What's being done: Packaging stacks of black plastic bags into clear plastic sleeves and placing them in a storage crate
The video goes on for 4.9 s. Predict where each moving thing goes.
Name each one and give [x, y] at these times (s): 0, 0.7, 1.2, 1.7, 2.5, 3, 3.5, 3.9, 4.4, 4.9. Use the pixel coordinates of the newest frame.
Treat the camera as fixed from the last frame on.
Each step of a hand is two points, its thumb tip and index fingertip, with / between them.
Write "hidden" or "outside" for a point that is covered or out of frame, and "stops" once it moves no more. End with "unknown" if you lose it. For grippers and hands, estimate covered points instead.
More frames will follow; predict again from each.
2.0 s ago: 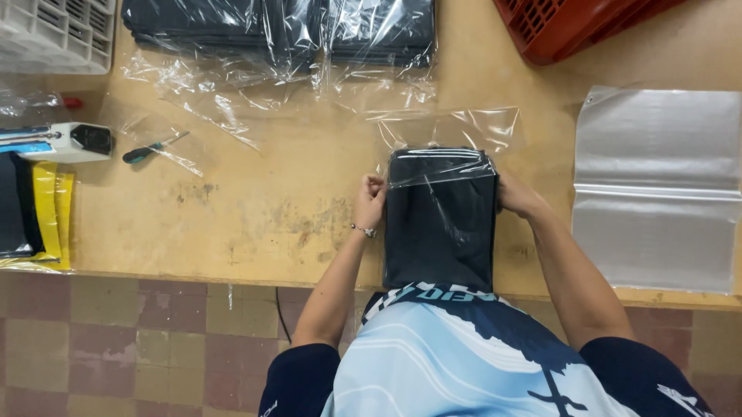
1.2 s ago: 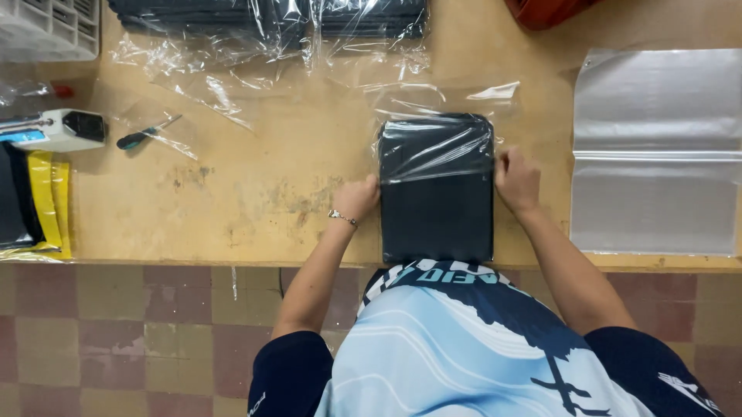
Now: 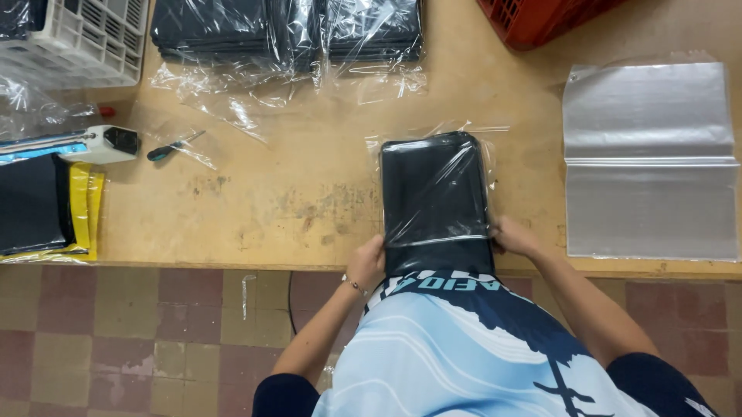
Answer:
stack of folded black plastic bags: [435, 205] [439, 152] [443, 76] [448, 144] [442, 147] stops
clear plastic sleeve: [436, 188] [441, 149] [461, 71] [458, 163] [433, 168] [448, 167] [459, 153] [458, 162] [449, 163] [450, 162]
small white paper label: hidden hidden hidden hidden outside outside [636, 201] [448, 249] [441, 238] [454, 231]
left hand: [386, 247]/[384, 248] [338, 150]/[341, 164] [339, 78]/[341, 109] [432, 262]/[422, 268] [428, 252]/[416, 233] [438, 252]/[438, 259] [438, 244]/[438, 242] [428, 251]/[425, 255] [425, 250]/[421, 249] [450, 233]/[439, 241]
right hand: [493, 233]/[488, 238] [550, 131]/[553, 144] [613, 19]/[593, 50] [561, 186]/[562, 183] outside outside [666, 214]/[654, 213] [469, 247]/[453, 239] [458, 234]/[437, 221] [470, 236]/[457, 211]

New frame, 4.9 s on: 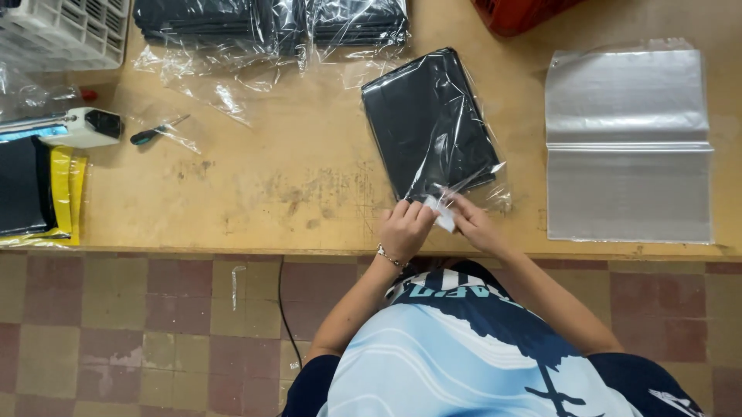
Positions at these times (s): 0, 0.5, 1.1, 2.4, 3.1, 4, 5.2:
stack of folded black plastic bags: [429, 127] [429, 127] [429, 127] [375, 13] outside outside outside
clear plastic sleeve: [436, 141] [434, 144] [446, 148] [375, 30] outside outside outside
small white paper label: [441, 213] [412, 130] [413, 140] outside outside outside outside
clear plastic sleeve: [628, 146] [628, 146] [628, 146] [628, 146] [628, 146] [604, 142] [655, 126]
left hand: [435, 211]/[424, 219] [451, 230]/[435, 237] [425, 250]/[427, 248] [323, 82]/[328, 90] [295, 64]/[293, 67] [562, 116]/[567, 98] [543, 82]/[544, 51]
right hand: [455, 216]/[443, 192] [433, 133]/[448, 103] [539, 202]/[534, 200] [422, 57]/[430, 50] outside [653, 75]/[671, 59] [655, 77]/[664, 80]

